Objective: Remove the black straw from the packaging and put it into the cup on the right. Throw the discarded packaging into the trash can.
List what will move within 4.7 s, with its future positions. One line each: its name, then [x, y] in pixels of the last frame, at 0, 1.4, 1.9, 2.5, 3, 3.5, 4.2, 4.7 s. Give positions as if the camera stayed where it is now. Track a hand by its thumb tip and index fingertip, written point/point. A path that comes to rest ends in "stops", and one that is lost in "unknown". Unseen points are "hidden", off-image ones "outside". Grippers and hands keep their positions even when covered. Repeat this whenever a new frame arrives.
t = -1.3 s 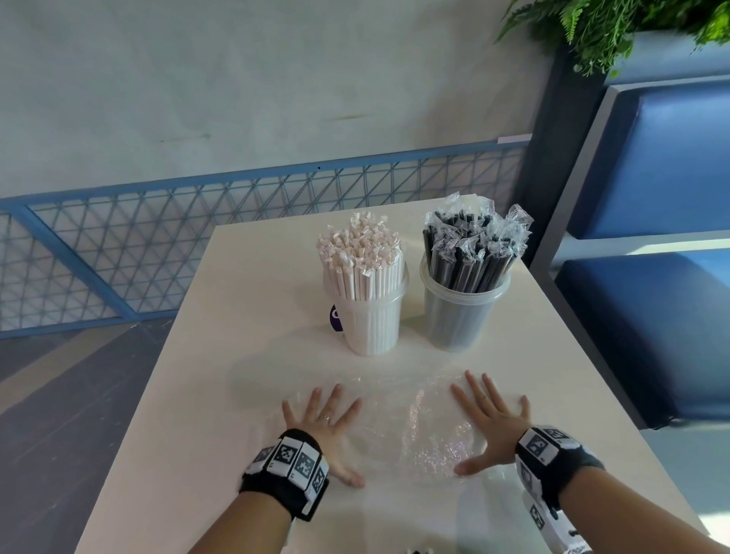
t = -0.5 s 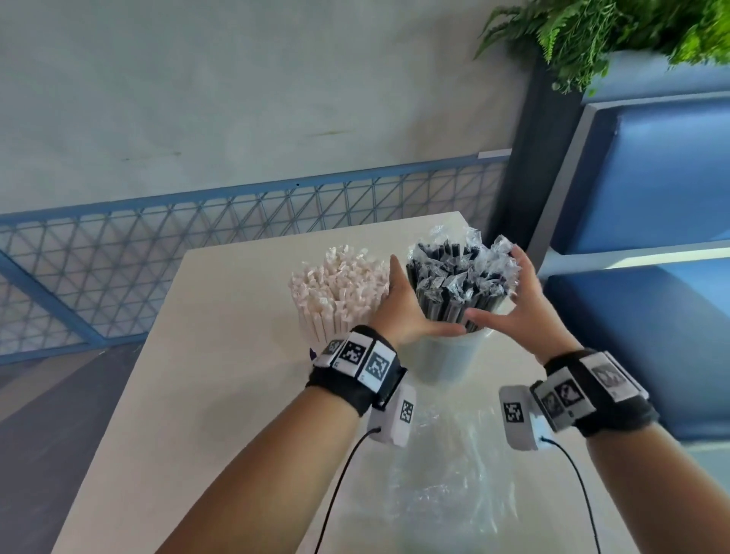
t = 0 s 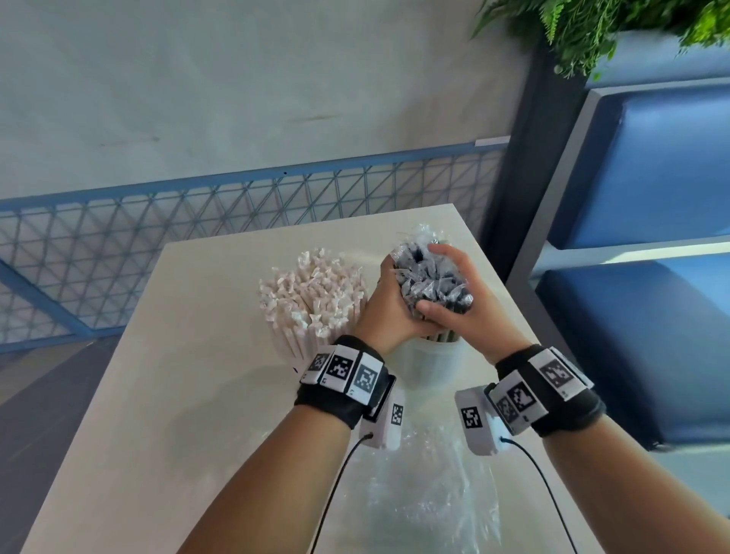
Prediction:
bundle of wrapped black straws: [432, 286] [426, 283] [437, 259] [430, 291] stops
clear plastic packaging: [422, 489] [422, 489] [422, 489] [422, 489] [422, 489] [352, 509] [204, 454] [179, 466]
left hand: [443, 325]/[409, 260] [448, 327]/[380, 250] [447, 267]/[410, 217] [417, 330]/[398, 275] [347, 472]/[349, 406] [325, 442]/[320, 418] [165, 449]/[111, 428] [169, 518]/[139, 425]
right hand: [416, 305]/[430, 248] [417, 325]/[448, 243] [429, 252]/[447, 216] [461, 302]/[464, 286] [402, 482]/[384, 413] [353, 443]/[341, 444] [271, 415]/[273, 359] [251, 475]/[233, 388]

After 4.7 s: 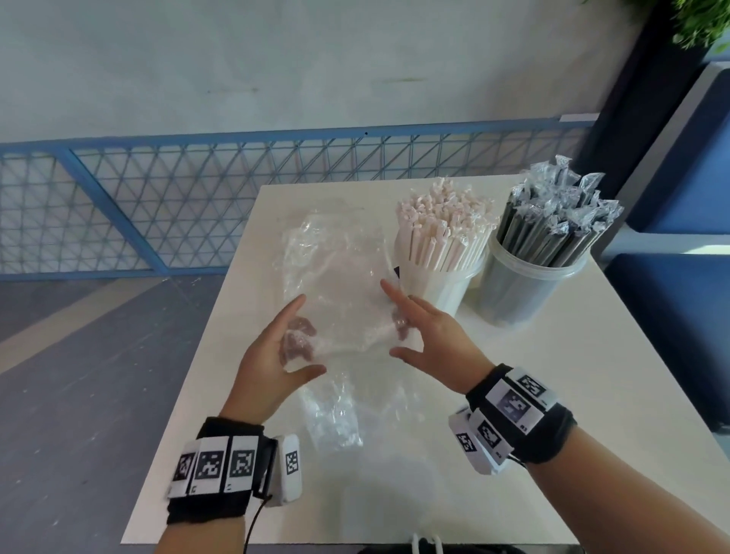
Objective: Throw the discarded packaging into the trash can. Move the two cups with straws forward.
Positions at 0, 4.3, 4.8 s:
clear plastic packaging: [346, 326] outside hidden

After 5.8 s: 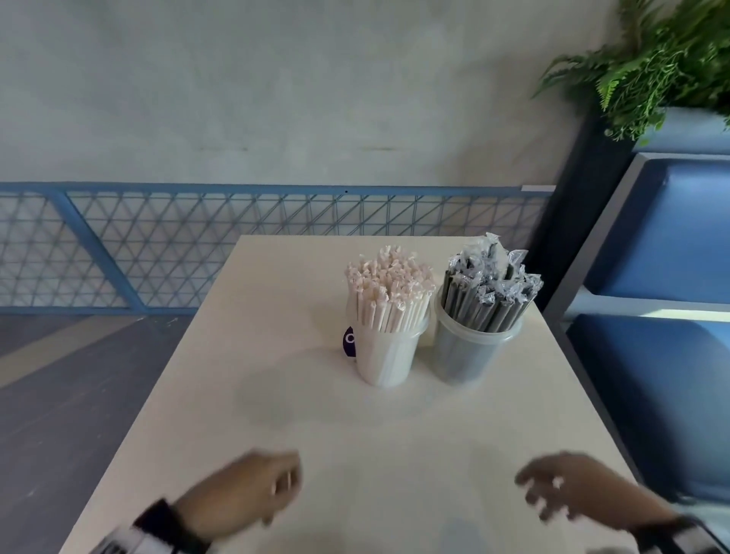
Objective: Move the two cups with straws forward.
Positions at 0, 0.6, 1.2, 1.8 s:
bundle of wrapped black straws: [487, 290] [486, 288] [452, 267] [407, 213]
plastic cup of white straws: [389, 323] [388, 321] [371, 297] [341, 233]
translucent wide-rimmed plastic cup: [469, 350] [464, 350] [438, 329] [400, 267]

